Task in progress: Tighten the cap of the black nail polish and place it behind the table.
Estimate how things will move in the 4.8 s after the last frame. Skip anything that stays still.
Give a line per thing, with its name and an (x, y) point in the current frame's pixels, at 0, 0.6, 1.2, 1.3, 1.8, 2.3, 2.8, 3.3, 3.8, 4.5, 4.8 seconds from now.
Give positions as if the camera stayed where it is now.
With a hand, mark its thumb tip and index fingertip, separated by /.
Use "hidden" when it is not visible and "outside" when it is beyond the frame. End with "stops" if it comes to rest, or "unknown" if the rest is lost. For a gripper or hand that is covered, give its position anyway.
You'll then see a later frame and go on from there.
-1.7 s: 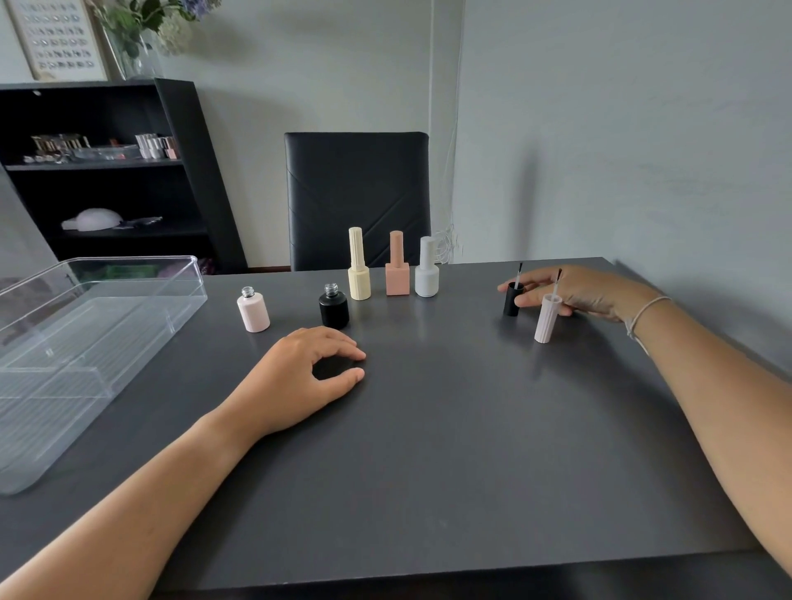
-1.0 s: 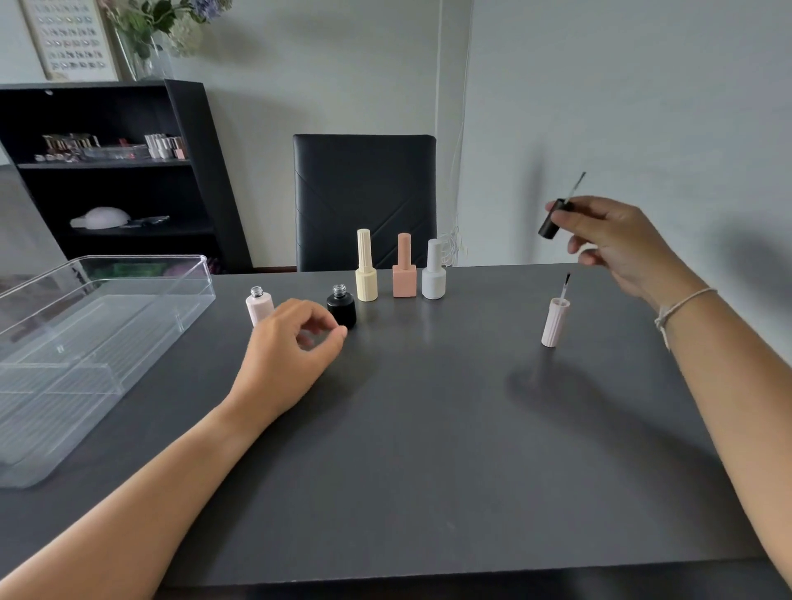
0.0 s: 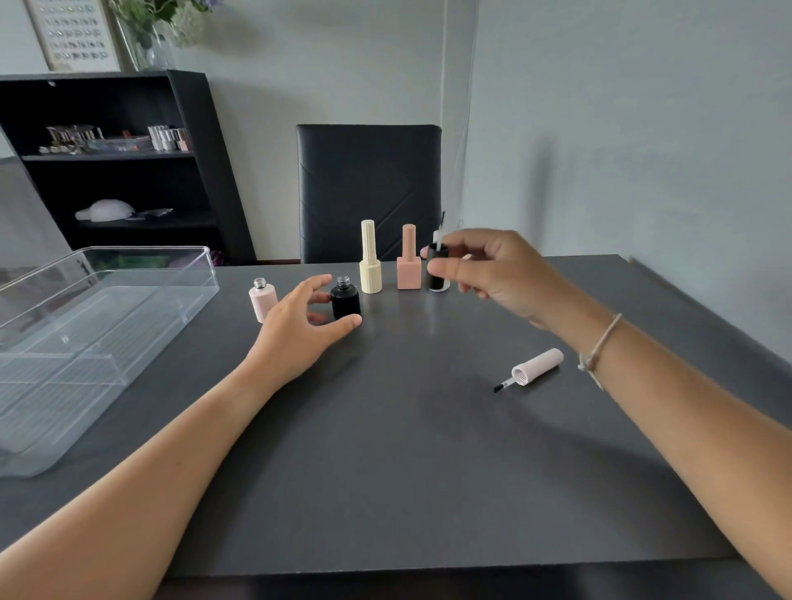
black nail polish bottle: (345, 303) (363, 295) (365, 298) (365, 300) (372, 306) (382, 313) stops
black brush cap: (437, 266) (428, 290) (446, 284) (445, 283) (438, 289) (421, 301) stops
left hand: (358, 316)/(331, 271) (377, 304)/(362, 279) (382, 313)/(374, 279) (383, 313)/(374, 280) (388, 322)/(385, 286) (402, 330)/(401, 293) stops
right hand: (427, 266)/(421, 260) (419, 288)/(405, 274) (433, 294)/(435, 279) (432, 294)/(432, 278) (427, 299)/(424, 284) (414, 294)/(416, 302) (420, 297)/(430, 302) (424, 294)/(434, 302) (422, 298)/(436, 306) (423, 306)/(430, 299) (423, 287)/(444, 314)

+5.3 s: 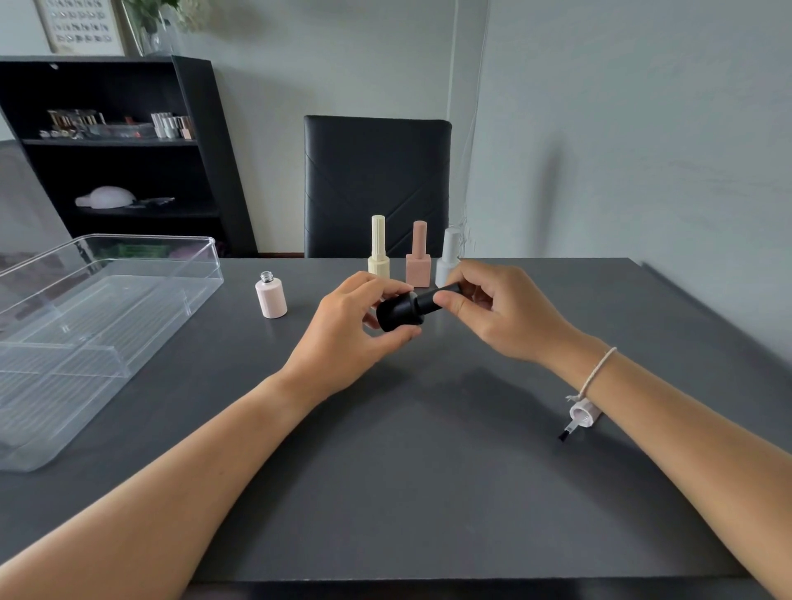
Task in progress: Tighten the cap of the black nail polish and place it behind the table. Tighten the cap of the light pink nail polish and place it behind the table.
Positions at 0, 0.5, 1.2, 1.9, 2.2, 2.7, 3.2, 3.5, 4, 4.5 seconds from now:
black nail polish bottle: (397, 312) (469, 304) (483, 279) stops
black brush cap: (436, 298) (474, 267) (489, 249) stops
pale pink ribbed brush cap: (585, 412) (585, 412) (585, 412) (600, 420) (608, 413) (592, 401) (508, 330) (431, 282) (406, 300) (410, 305)
left hand: (416, 329)/(414, 288) (407, 319)/(404, 286) (397, 351)/(401, 338) (395, 351)/(399, 341) (394, 351)/(399, 343) (394, 352)/(399, 343) (397, 354)/(402, 347) (376, 321)/(382, 317) (270, 267)/(240, 238) (282, 297)/(265, 278)
right hand: (437, 296)/(451, 304) (467, 256)/(476, 266) (484, 240)/(483, 242) (576, 408)/(556, 389) (581, 419)/(567, 406) (559, 393)/(553, 386) (481, 308)/(473, 307) (425, 264)/(420, 259) (404, 281)/(403, 279) (405, 289)/(404, 282)

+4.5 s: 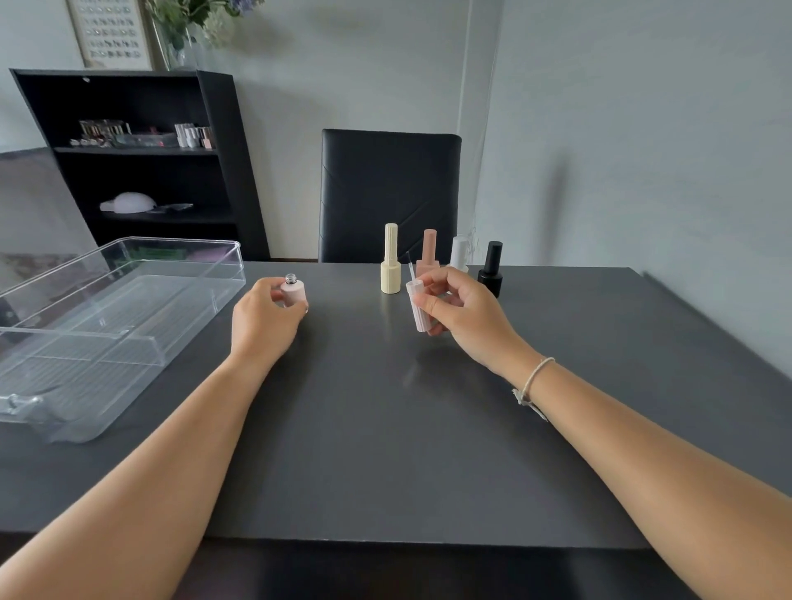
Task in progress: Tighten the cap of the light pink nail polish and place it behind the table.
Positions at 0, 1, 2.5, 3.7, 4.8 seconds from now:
pale pink round nail polish bottle: (293, 294) (362, 306) (383, 320) stops
pale pink ribbed brush cap: (420, 306) (455, 291) (431, 307) stops
left hand: (300, 298)/(285, 280) (380, 316)/(375, 288) (395, 334)/(400, 305) stops
right hand: (414, 292)/(414, 285) (440, 290)/(426, 280) (418, 311)/(411, 304) (424, 306)/(436, 318) (430, 307)/(438, 308)

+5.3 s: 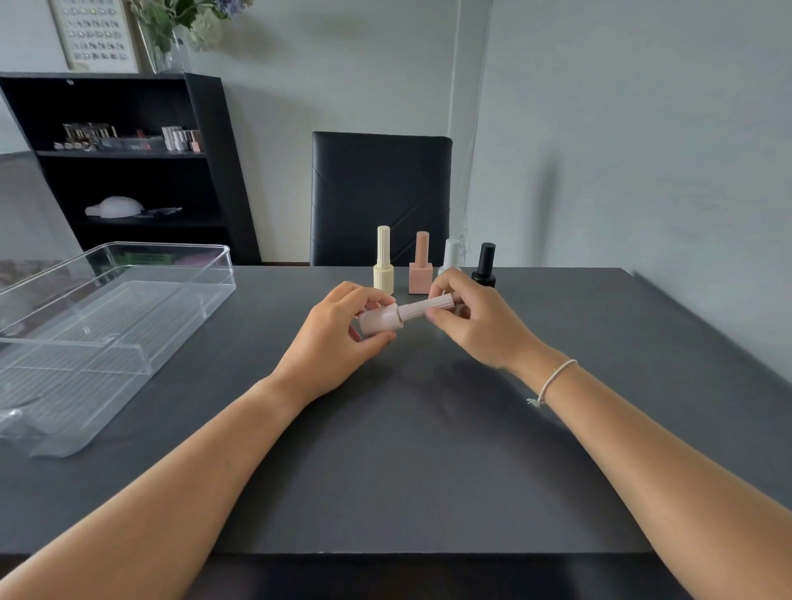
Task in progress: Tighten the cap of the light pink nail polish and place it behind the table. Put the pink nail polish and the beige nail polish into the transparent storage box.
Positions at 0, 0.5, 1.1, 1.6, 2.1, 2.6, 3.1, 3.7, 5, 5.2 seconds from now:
pale pink round nail polish bottle: (380, 320) (379, 319) (380, 318) (381, 303) (348, 282) (343, 286) (345, 285) (333, 274) (170, 267) (185, 271)
pale pink ribbed brush cap: (426, 307) (424, 303) (422, 299) (396, 265) (347, 248) (343, 250) (344, 249) (327, 238) (160, 232) (175, 236)
beige nail polish bottle: (384, 267) (384, 267) (384, 267) (384, 267) (384, 267) (384, 267) (384, 267) (374, 267) (199, 264) (210, 267)
left hand: (394, 334)/(397, 302) (395, 332)/(396, 300) (395, 330)/(395, 299) (334, 326)/(330, 312) (335, 324)/(331, 311) (335, 322)/(331, 310) (351, 237)/(343, 207) (325, 227)/(330, 217) (156, 216)/(161, 208) (170, 223)/(175, 213)
right hand: (425, 308)/(432, 309) (422, 297)/(440, 316) (423, 296)/(430, 305) (394, 259)/(405, 266) (349, 234)/(345, 234) (343, 229)/(339, 227) (380, 225)/(374, 214) (366, 225)/(370, 225) (183, 218)/(187, 219) (194, 221)/(198, 222)

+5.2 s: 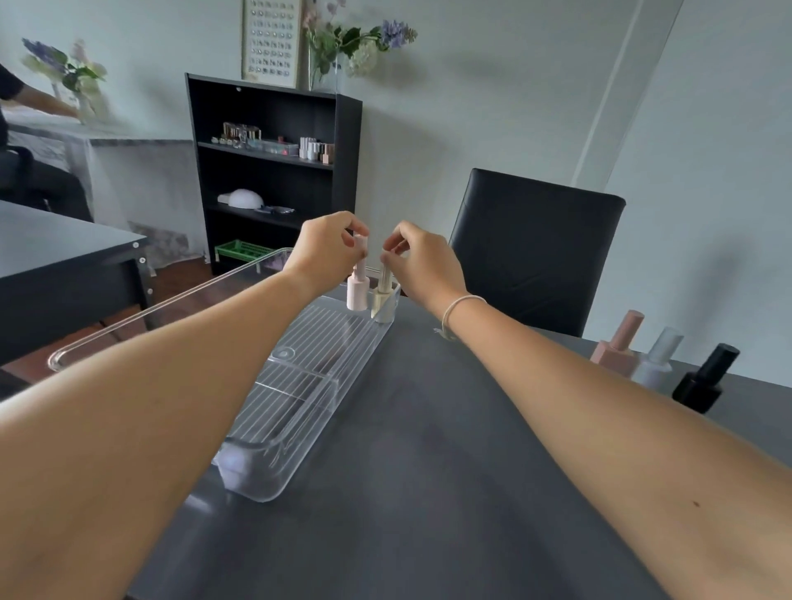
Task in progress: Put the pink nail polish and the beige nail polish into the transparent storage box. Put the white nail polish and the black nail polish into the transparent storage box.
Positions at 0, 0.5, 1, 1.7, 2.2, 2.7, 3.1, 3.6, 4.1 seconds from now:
black nail polish bottle: (697, 392) (697, 392) (697, 392) (697, 392) (697, 392) (704, 396) (727, 366) (482, 281) (315, 301)
black brush cap: (718, 362) (718, 362) (718, 362) (718, 362) (718, 362) (727, 366) (753, 331) (494, 229) (319, 266)
white nail polish bottle: (655, 362) (655, 362) (655, 362) (655, 362) (673, 370) (667, 369) (699, 300) (430, 168) (276, 255)
left hand: (360, 243)/(366, 233) (374, 245)/(380, 235) (399, 206)/(413, 189) (673, 308)/(690, 293) (690, 340)/(697, 328) (685, 344)/(689, 335) (710, 258)/(715, 250) (438, 109)/(437, 92) (283, 211)/(286, 202)
right hand: (385, 247)/(386, 247) (397, 242)/(397, 241) (466, 243)/(463, 239) (736, 323)/(729, 307) (725, 357)/(733, 346) (724, 358)/(729, 349) (753, 324)/(753, 315) (489, 213)/(490, 203) (309, 253)/(306, 242)

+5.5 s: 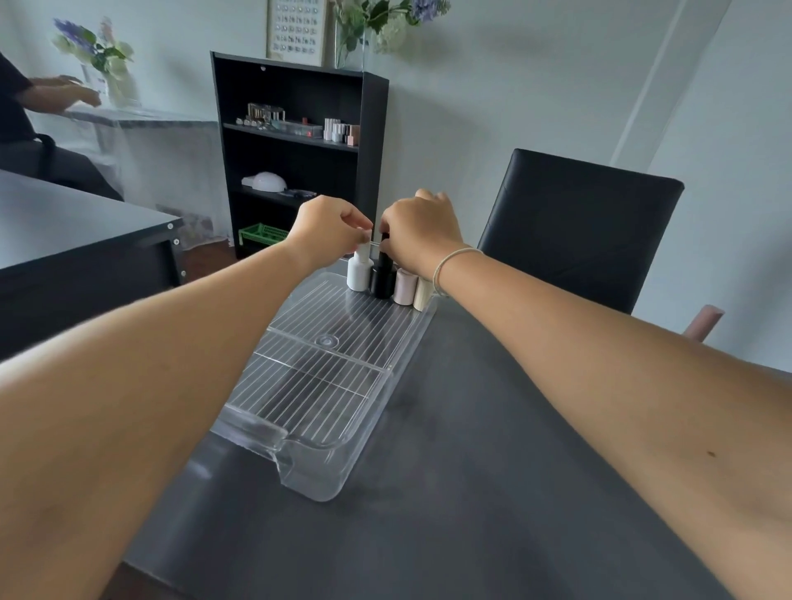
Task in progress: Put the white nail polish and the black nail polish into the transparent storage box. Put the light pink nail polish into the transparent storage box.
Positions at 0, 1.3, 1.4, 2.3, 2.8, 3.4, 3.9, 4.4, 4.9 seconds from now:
salmon pink square nail polish bottle: (702, 325) (702, 325) (702, 325) (692, 351) (556, 252) (336, 235) (319, 258) (333, 262) (337, 261)
left hand: (366, 230)/(367, 224) (700, 296)/(706, 280) (716, 311)/(719, 286) (696, 304)/(707, 298) (559, 192)/(574, 176) (332, 186)/(349, 169) (311, 222)/(327, 214) (326, 224)/(341, 218) (331, 227)/(347, 218)
right hand: (388, 227)/(385, 224) (773, 379)/(761, 362) (758, 385)/(748, 367) (739, 391)/(728, 381) (570, 324)/(556, 300) (400, 310)/(390, 309) (395, 311)/(390, 321) stops

